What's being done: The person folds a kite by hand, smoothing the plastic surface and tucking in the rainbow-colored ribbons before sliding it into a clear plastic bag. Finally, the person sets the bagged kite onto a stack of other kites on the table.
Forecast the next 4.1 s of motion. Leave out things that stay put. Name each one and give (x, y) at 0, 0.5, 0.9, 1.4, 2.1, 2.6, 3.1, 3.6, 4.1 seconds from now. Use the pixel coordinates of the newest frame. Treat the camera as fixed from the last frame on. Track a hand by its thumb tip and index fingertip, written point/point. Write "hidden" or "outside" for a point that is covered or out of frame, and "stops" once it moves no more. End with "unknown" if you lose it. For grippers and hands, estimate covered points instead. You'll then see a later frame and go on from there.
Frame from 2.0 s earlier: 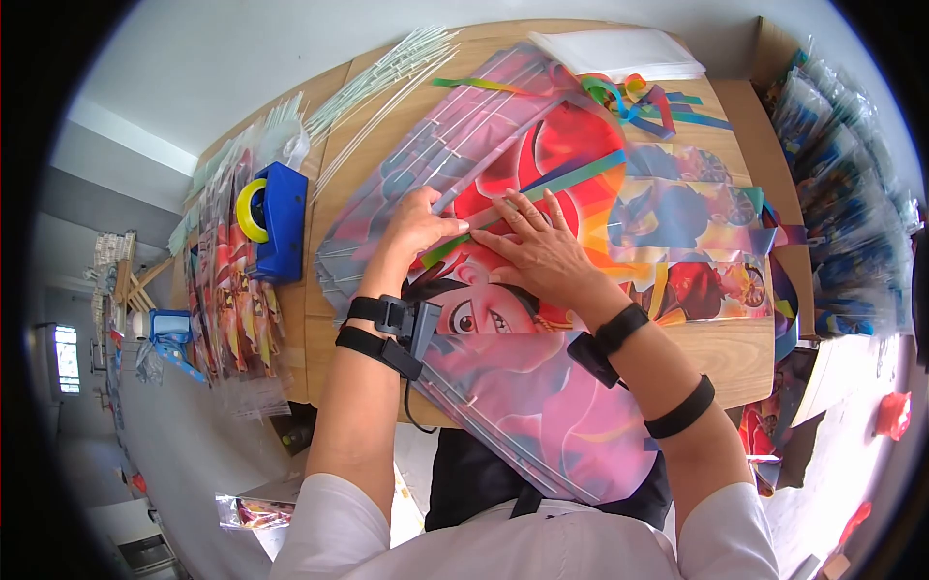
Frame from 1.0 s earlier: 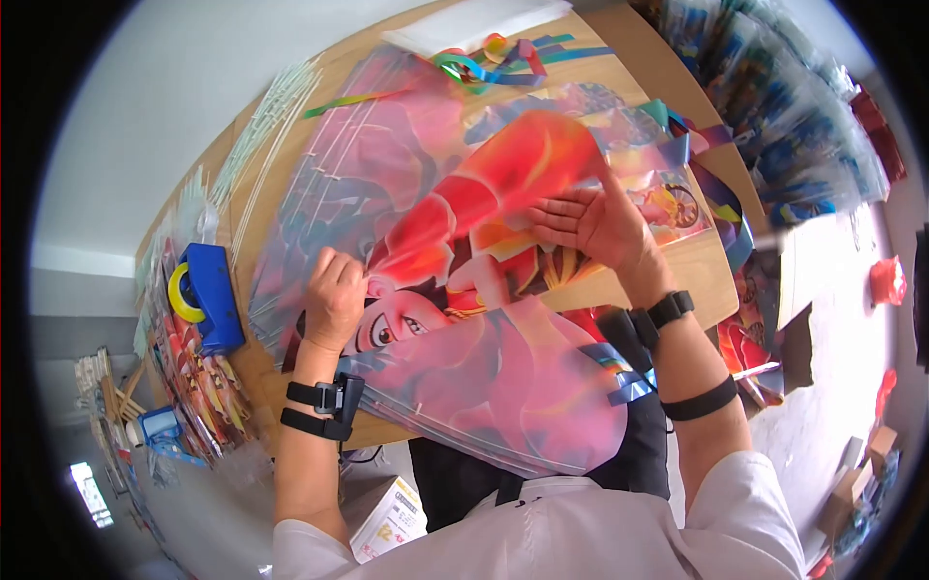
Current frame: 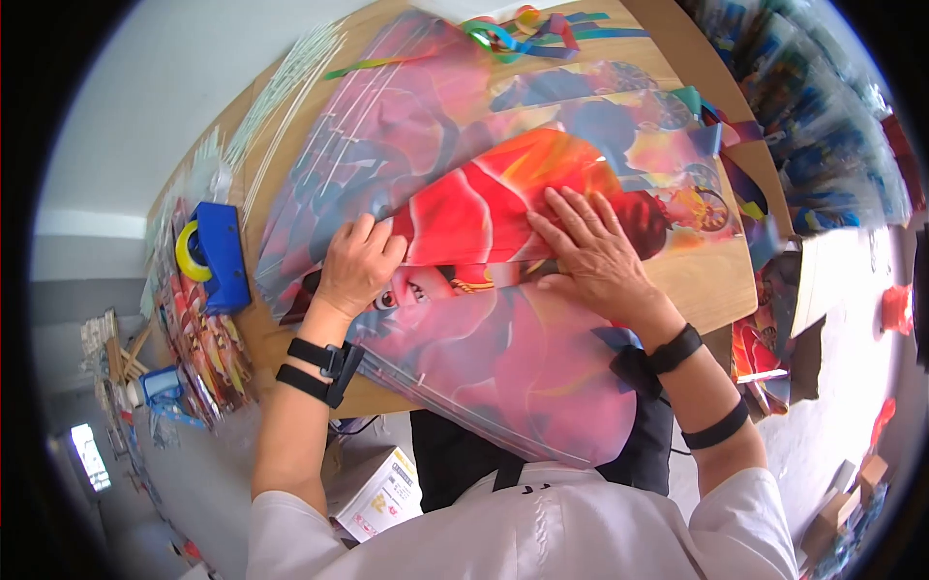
red cartoon kite: (493, 225) (466, 231) (492, 218) (514, 216) (526, 238) (510, 250) (455, 256) (443, 261) (456, 257)
left hand: (393, 249)/(387, 250) (312, 274)/(310, 270) (475, 231)/(464, 175) (481, 193)/(462, 159) (488, 261)/(504, 225) (487, 266)/(497, 232) (355, 259)/(353, 251) (411, 283)/(389, 234) (348, 286)/(303, 262)
right hand: (541, 282)/(536, 215) (541, 287)/(532, 213) (539, 290)/(533, 213) (539, 292)/(539, 215) (633, 198)/(627, 173) (538, 274)/(533, 208) (530, 284)/(515, 222) stops

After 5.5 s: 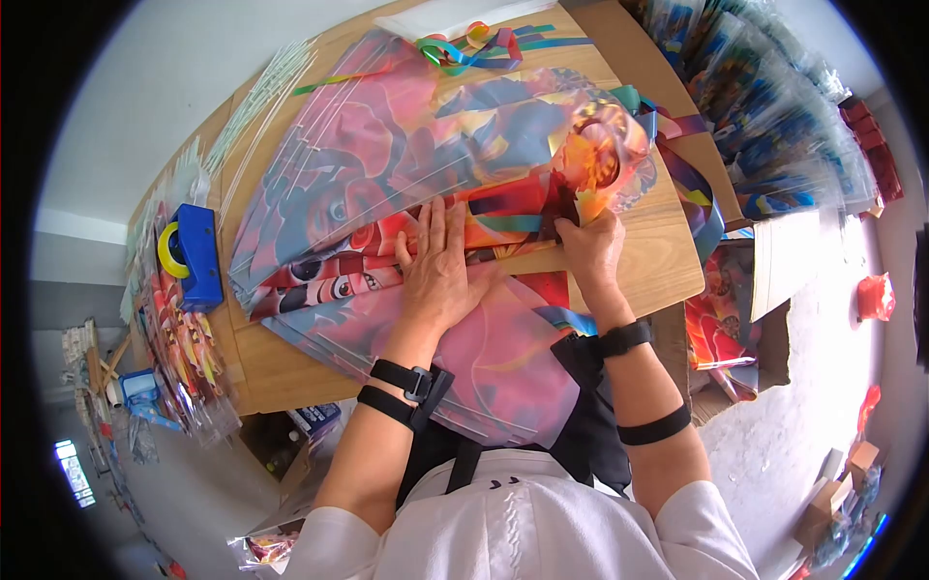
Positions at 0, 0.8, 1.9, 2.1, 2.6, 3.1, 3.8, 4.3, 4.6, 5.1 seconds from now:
red cartoon kite: (479, 229) (415, 248) (406, 249) (402, 248) (395, 251) (389, 251) (380, 255) (389, 253) (385, 256) (389, 193)
left hand: (496, 269)/(456, 200) (497, 262)/(472, 200) (503, 261)/(472, 202) (504, 263)/(467, 200) (507, 266)/(459, 196) (468, 260)/(447, 205) (453, 253)/(444, 236) (521, 291)/(479, 234) (518, 297)/(478, 237) (427, 256)/(424, 236)
right hand: (565, 221)/(573, 213) (555, 224)/(546, 182) (571, 226)/(570, 184) (559, 221)/(547, 179) (505, 261)/(494, 205) (502, 267)/(479, 218) (502, 271)/(480, 228) (479, 207)/(454, 185) (458, 219)/(453, 203) (435, 217)/(446, 210)

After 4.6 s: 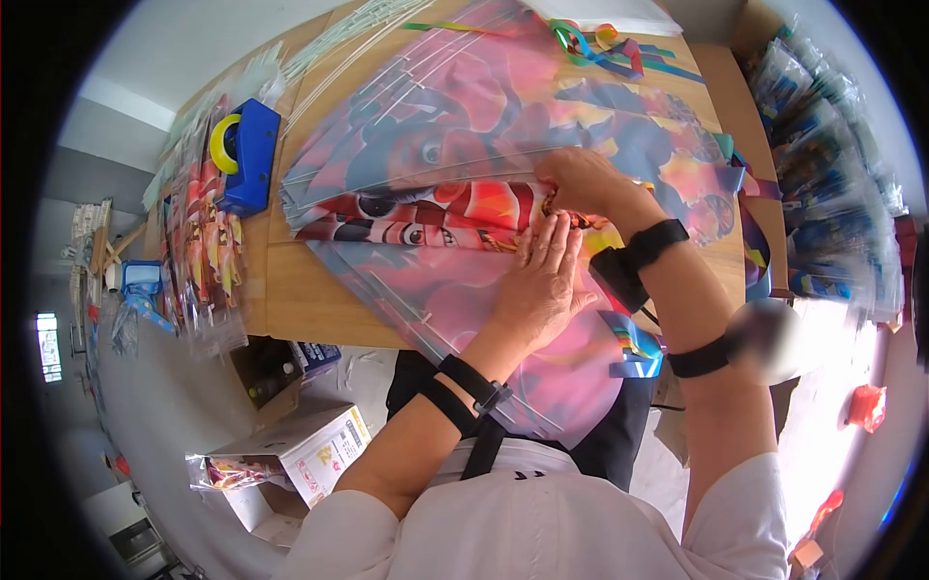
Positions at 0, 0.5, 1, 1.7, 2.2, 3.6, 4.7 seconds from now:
red cartoon kite: (472, 215) (508, 154) (492, 195) (467, 182) (462, 181) (380, 328) (369, 394)
clear plastic bag: hidden hidden hidden (583, 3) outside (528, 192) (631, 225)
left hand: (592, 296)/(574, 227) (534, 229)/(527, 208) (466, 280)/(468, 258) (426, 288)/(428, 270) (428, 289)/(432, 270) (339, 435)/(345, 409) (306, 478)/(313, 455)
right hand: (555, 202)/(554, 186) (546, 194)/(557, 190) (521, 138)/(523, 141) (540, 17)/(550, 8) outside (578, 222)/(579, 224) (509, 286)/(526, 273)

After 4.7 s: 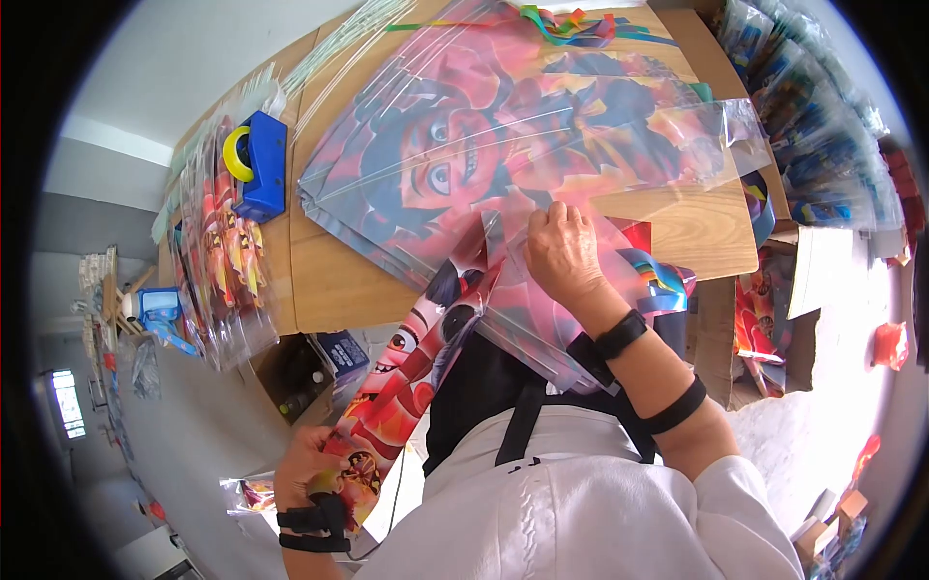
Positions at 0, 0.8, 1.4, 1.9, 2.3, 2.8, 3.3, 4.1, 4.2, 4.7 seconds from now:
red cartoon kite: (406, 370) (402, 369) (405, 373) (437, 355) (453, 333) (535, 276) (492, 167) (488, 180) stops
clear plastic bag: (631, 167) (629, 171) (628, 184) (642, 185) (664, 189) (661, 202) (473, 85) (468, 105) stops
left hand: (349, 465)/(355, 440) (338, 463)/(344, 438) (332, 464)/(342, 440) (358, 425)/(370, 401) (366, 398)/(378, 378) (472, 327)/(487, 307) (498, 223)/(490, 202) (491, 220)/(484, 206) (492, 221)/(487, 207) (479, 247)/(487, 241)
right hand: (531, 241)/(544, 226) (540, 226)/(542, 224) (542, 246)/(549, 238) (566, 263)/(571, 258) (601, 259)/(607, 254) (559, 299)/(561, 279) (530, 196)/(533, 180) (515, 224)/(518, 235) (513, 215)/(515, 223) (522, 211)/(536, 196)

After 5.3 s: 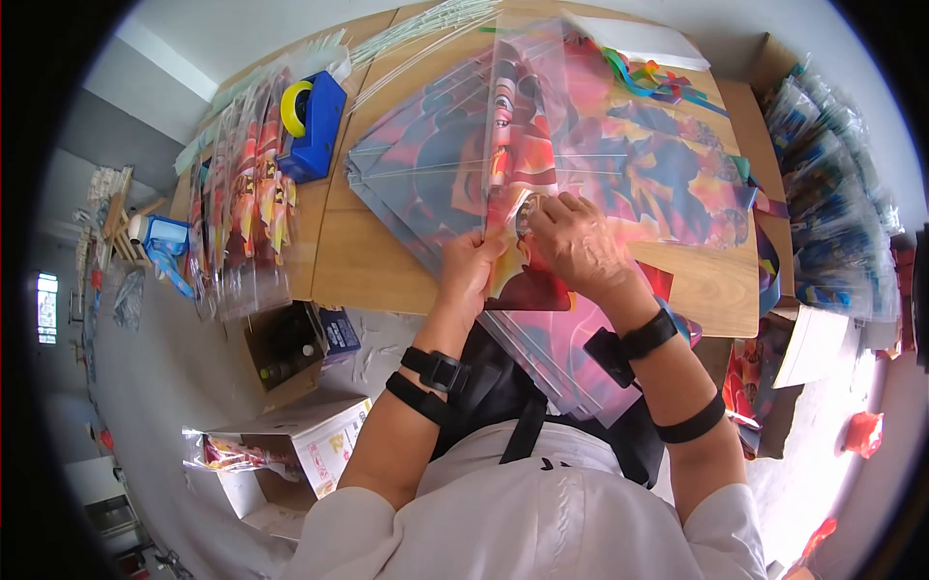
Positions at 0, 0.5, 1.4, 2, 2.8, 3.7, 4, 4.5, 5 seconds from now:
red cartoon kite: (523, 181) (527, 161) (521, 129) (520, 128) (518, 125) (509, 120) (515, 136) (526, 107) (531, 109)
clear plastic bag: (527, 123) (530, 116) (528, 110) (526, 104) (523, 105) (515, 107) (519, 118) (528, 104) (532, 114)
left hand: (505, 238)/(512, 239) (504, 289)/(505, 286) (509, 269)/(519, 233) (499, 242)/(510, 217) (522, 253)/(514, 213) (525, 251)/(524, 221) (501, 272)/(511, 246) (536, 252)/(529, 211) (531, 223)/(520, 176)
right hand: (540, 235)/(540, 227) (533, 248)/(536, 238) (534, 215)/(537, 204) (532, 207)/(535, 196) (520, 206)/(523, 173) (529, 203)/(526, 192) (530, 201)/(531, 195) (530, 217)/(526, 209) (554, 217)/(571, 214)

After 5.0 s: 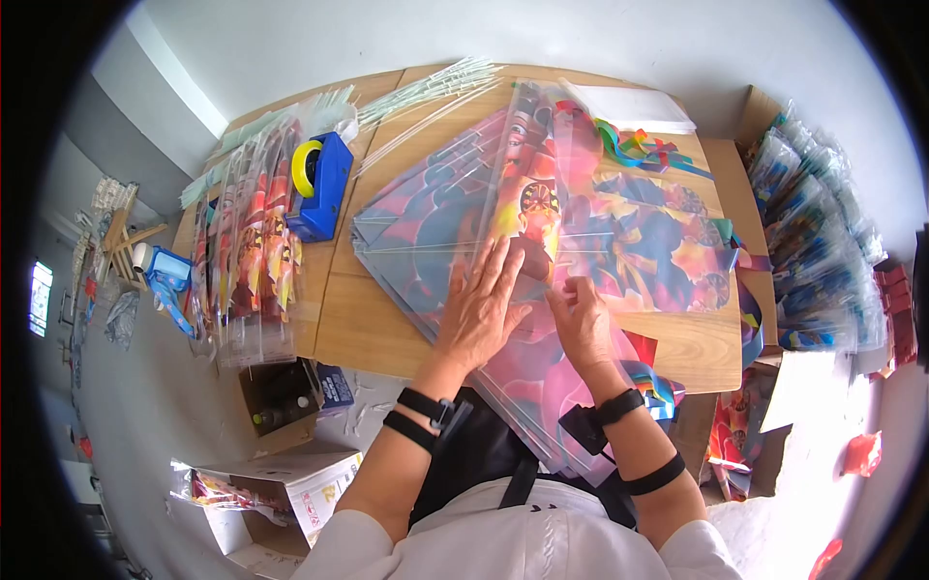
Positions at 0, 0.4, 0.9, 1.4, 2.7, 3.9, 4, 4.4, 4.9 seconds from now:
red cartoon kite: (530, 196) (527, 195) (523, 199) (362, 163) (289, 233) stops
clear plastic bag: (530, 196) (527, 195) (522, 209) (362, 178) (286, 245) stops
pink and blue cartoon kite: (573, 239) (573, 239) (573, 239) (573, 239) (544, 269) (559, 245) (551, 241) (550, 246) (564, 233)
left hand: (527, 301)/(518, 257) (525, 275)/(509, 234) (478, 234)/(471, 242) (349, 234)/(346, 220) (424, 255)/(414, 242) (541, 297)/(544, 245) (545, 292)/(545, 236) (562, 320)/(576, 304) (570, 264)/(569, 259)
right hand: (547, 293)/(563, 290) (546, 306)/(559, 301) (533, 289)/(540, 299) (532, 307)/(528, 309) (581, 455)/(590, 435) (703, 274)/(713, 285) (705, 274)/(712, 283) (728, 314)/(727, 314) (656, 387)/(666, 365)

